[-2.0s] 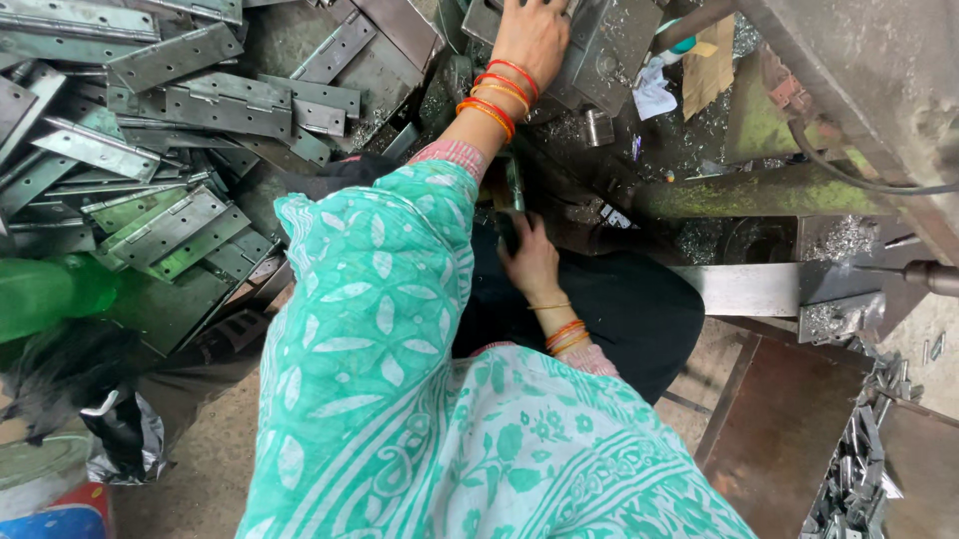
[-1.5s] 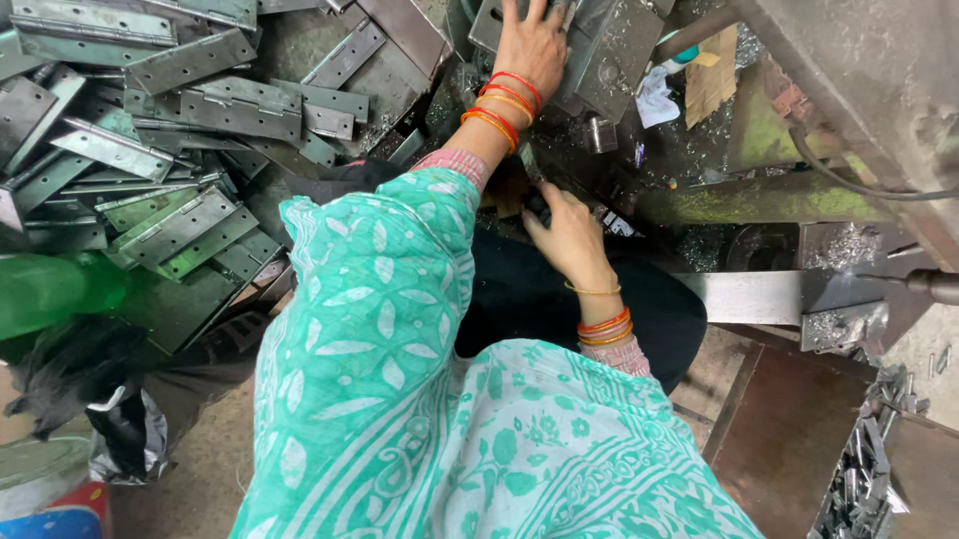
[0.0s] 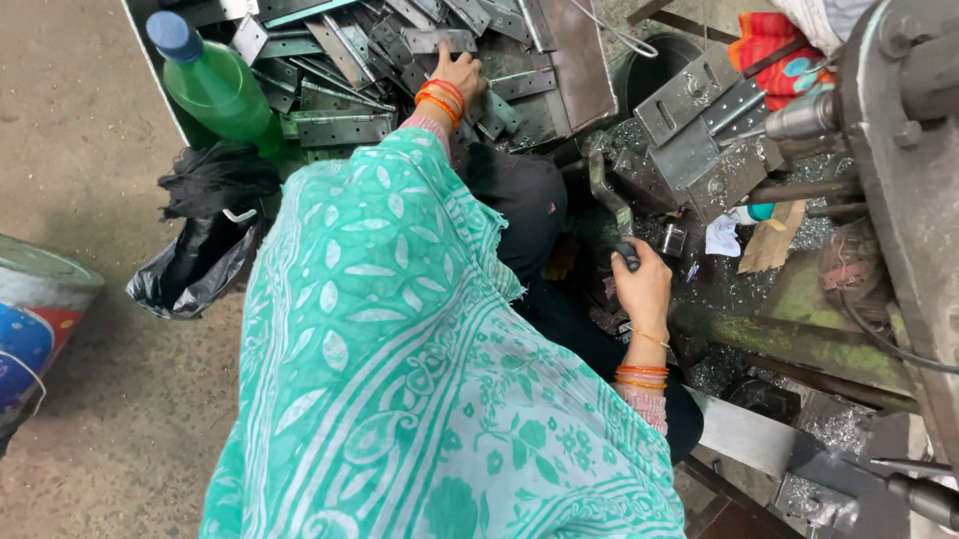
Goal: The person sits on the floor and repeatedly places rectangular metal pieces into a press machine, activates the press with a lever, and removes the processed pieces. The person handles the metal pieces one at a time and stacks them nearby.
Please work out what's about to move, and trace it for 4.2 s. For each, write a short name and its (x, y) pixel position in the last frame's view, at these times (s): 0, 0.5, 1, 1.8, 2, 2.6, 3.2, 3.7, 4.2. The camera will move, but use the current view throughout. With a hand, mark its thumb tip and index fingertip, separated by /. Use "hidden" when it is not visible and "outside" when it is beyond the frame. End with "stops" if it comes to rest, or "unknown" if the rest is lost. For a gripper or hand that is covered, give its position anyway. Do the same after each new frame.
bent metal press lever with black grip: (617, 213) (621, 224) (621, 226) (625, 232) (624, 234) (621, 249) (620, 235) stops
steel hinge with holes: hidden (452, 83) (652, 99) (722, 129) (719, 145) (687, 158) (676, 164) stops
left hand: (478, 89)/(488, 83) (478, 67)/(506, 52) (647, 100)/(661, 65) (665, 164)/(697, 139) (690, 161)/(710, 147) (679, 211)/(691, 183) (617, 209)/(638, 193) (654, 193)/(652, 184) (645, 205)/(664, 189)
right hand: (615, 254)/(627, 239) (610, 262)/(621, 247) (603, 268)/(618, 250) (604, 270)/(618, 248) (602, 277)/(617, 250) (601, 273)/(620, 250) (590, 281)/(613, 250) (595, 276)/(615, 246) (595, 273)/(614, 246)

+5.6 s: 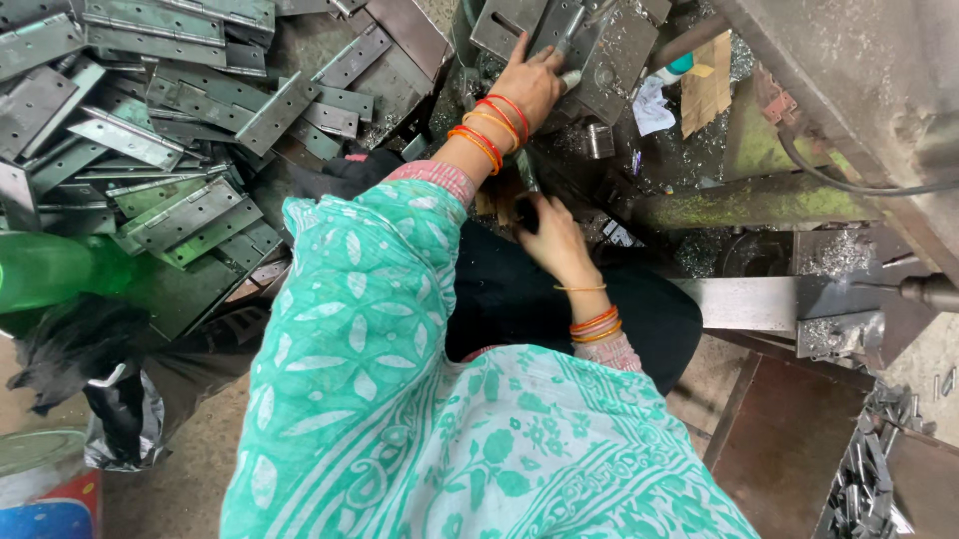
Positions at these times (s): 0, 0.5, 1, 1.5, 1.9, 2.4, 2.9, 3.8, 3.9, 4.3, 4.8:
steel hinge with holes: (563, 37) (572, 33) (573, 21) (572, 19) (583, 18) (581, 16) (582, 19) (559, 54) (555, 55) (558, 54) (564, 64)
left hand: (543, 94)/(566, 78) (543, 100)/(575, 75) (551, 64)/(549, 50) (553, 52)/(553, 40) (569, 30)/(569, 27) (569, 40)/(559, 32) (574, 18)/(572, 11) (533, 95)/(527, 88) (530, 85)/(529, 65) (535, 85)/(536, 62) (540, 61)/(541, 42)
right hand: (518, 229)/(526, 194) (500, 243)/(507, 216) (526, 219)/(532, 189) (516, 230)/(525, 197) (502, 238)/(510, 210) (530, 208)/(540, 181) (501, 243)/(509, 215) (516, 219)/(528, 193) (515, 219)/(528, 194) (514, 218)/(528, 193) (568, 160)/(591, 131)

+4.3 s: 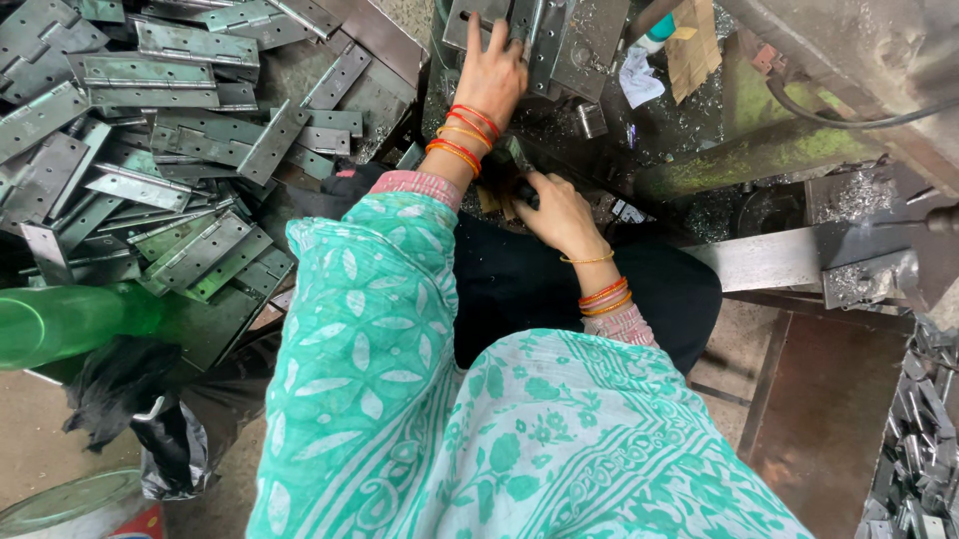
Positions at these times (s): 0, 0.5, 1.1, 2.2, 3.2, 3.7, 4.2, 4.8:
bent metal press lever with black grip: (518, 156) (524, 164) (524, 164) (516, 159) (516, 165) (520, 149) (520, 163) (512, 176)
steel hinge with holes: (536, 36) (541, 44) (531, 47) (529, 28) outside outside outside outside
left hand: (518, 71)/(515, 48) (517, 45)/(516, 26) (506, 47)/(506, 19) (502, 73)/(507, 48) (531, 26)/(531, 10) (531, 48)/(518, 29) (531, 33)/(520, 12) (527, 32)/outside
right hand: (516, 205)/(527, 178) (560, 139)/(579, 106) (541, 116)/(536, 89) (511, 217)/(522, 185) (510, 229)/(520, 191) (521, 207)/(527, 175) (513, 228)/(522, 193) (496, 235)/(505, 202)

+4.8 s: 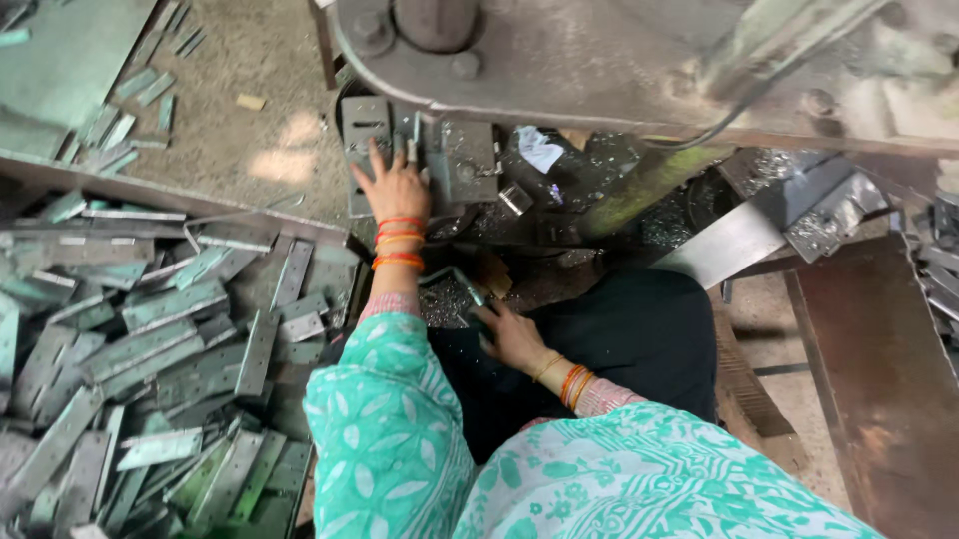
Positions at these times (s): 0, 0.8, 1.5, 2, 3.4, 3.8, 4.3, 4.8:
bent metal press lever with black grip: (468, 287) (454, 274) (450, 267) (454, 266) (463, 268) (471, 294) (466, 275) (466, 274)
steel hinge with holes: (417, 144) (320, 235) (241, 355) hidden hidden hidden hidden hidden
steel hinge with holes: (258, 353) (258, 353) (276, 345) (289, 339) (425, 177) (426, 174) (424, 163) (426, 159)
left hand: (426, 171)/(411, 148) (359, 246)/(348, 234) (281, 353)/(263, 329) (261, 352)/(228, 329) (418, 222)/(422, 186) (431, 224)/(419, 184) (433, 202)/(416, 186) (427, 195)/(420, 182)
right hand: (480, 340)/(475, 307) (476, 302)/(473, 279) (482, 292)/(478, 272) (481, 294)/(477, 275) (476, 321)/(474, 287) (487, 348)/(477, 315) (484, 322)/(474, 291) (486, 325)/(482, 293)

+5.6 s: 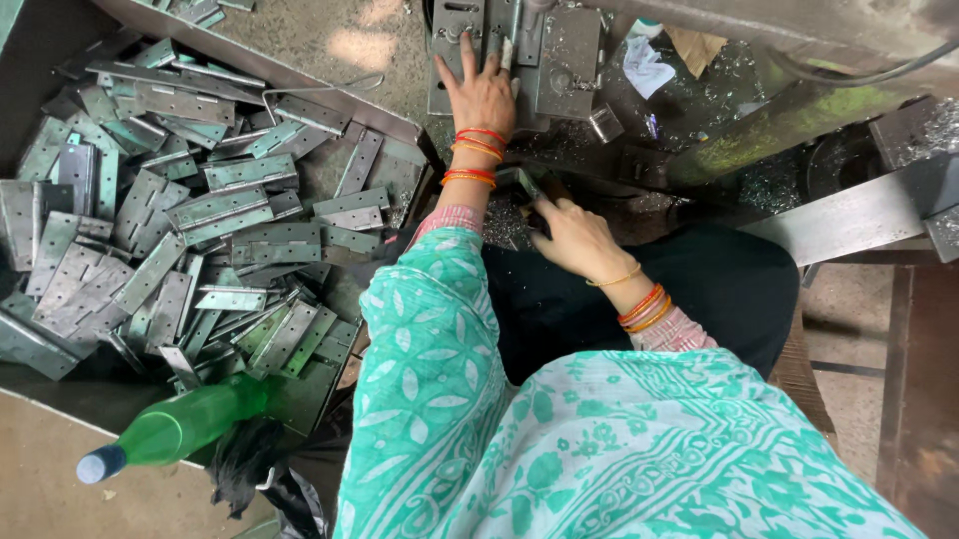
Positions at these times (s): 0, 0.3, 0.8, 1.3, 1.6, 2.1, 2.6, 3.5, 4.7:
bent metal press lever with black grip: (527, 186) (532, 208) (529, 190) (532, 212) (528, 191) (527, 194) (527, 190) stops
steel hinge with holes: (514, 33) (514, 30) (515, 24) (516, 21) (509, 28) (508, 75) (509, 103) (514, 93) (517, 53)
left hand: (516, 80)/(501, 59) (516, 65)/(502, 45) (513, 62)/(501, 37) (516, 51)/(505, 23) (515, 72)/(503, 45) (506, 142)/(499, 102) (505, 149)/(499, 137) (493, 88)/(477, 57) (504, 91)/(504, 68)
right hand: (538, 240)/(540, 211) (534, 259)/(538, 224) (539, 246)/(541, 214) (536, 266)/(533, 236) (534, 236)/(538, 210) (533, 236)/(535, 210) (528, 234)/(535, 204) (543, 140)/(536, 121) (542, 241)/(542, 207)

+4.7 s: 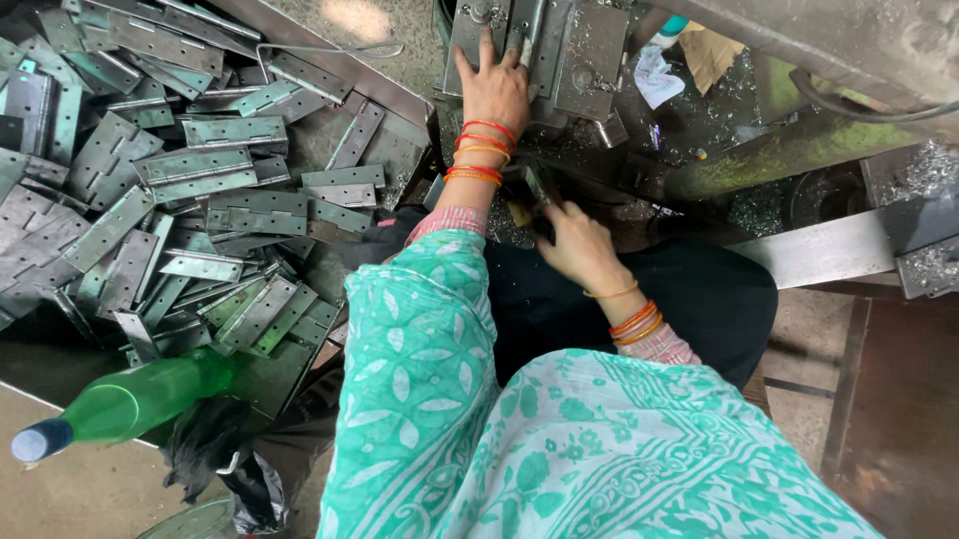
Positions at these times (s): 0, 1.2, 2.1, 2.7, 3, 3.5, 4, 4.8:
bent metal press lever with black grip: (535, 186) (540, 182) (536, 178) (520, 173) (521, 172) (536, 175) (542, 182) (543, 198)
steel hinge with holes: (535, 45) (543, 34) (500, 55) (272, 199) hidden hidden hidden hidden
steel hinge with holes: hidden hidden hidden hidden (334, 193) (366, 145) (540, 67) (546, 39)
left hand: (518, 83)/(520, 59) (541, 74)/(533, 43) (514, 80)/(504, 58) (323, 194)/(326, 179) (336, 177)/(346, 167) (365, 166)/(386, 131) (529, 136)/(532, 119) (521, 108)/(543, 88)
right hand: (539, 241)/(543, 207) (547, 232)/(552, 203) (559, 211)/(560, 184) (555, 205)/(554, 181) (555, 205)/(556, 181) (553, 217)/(554, 192) (551, 221)/(555, 193) (543, 253)/(552, 214)

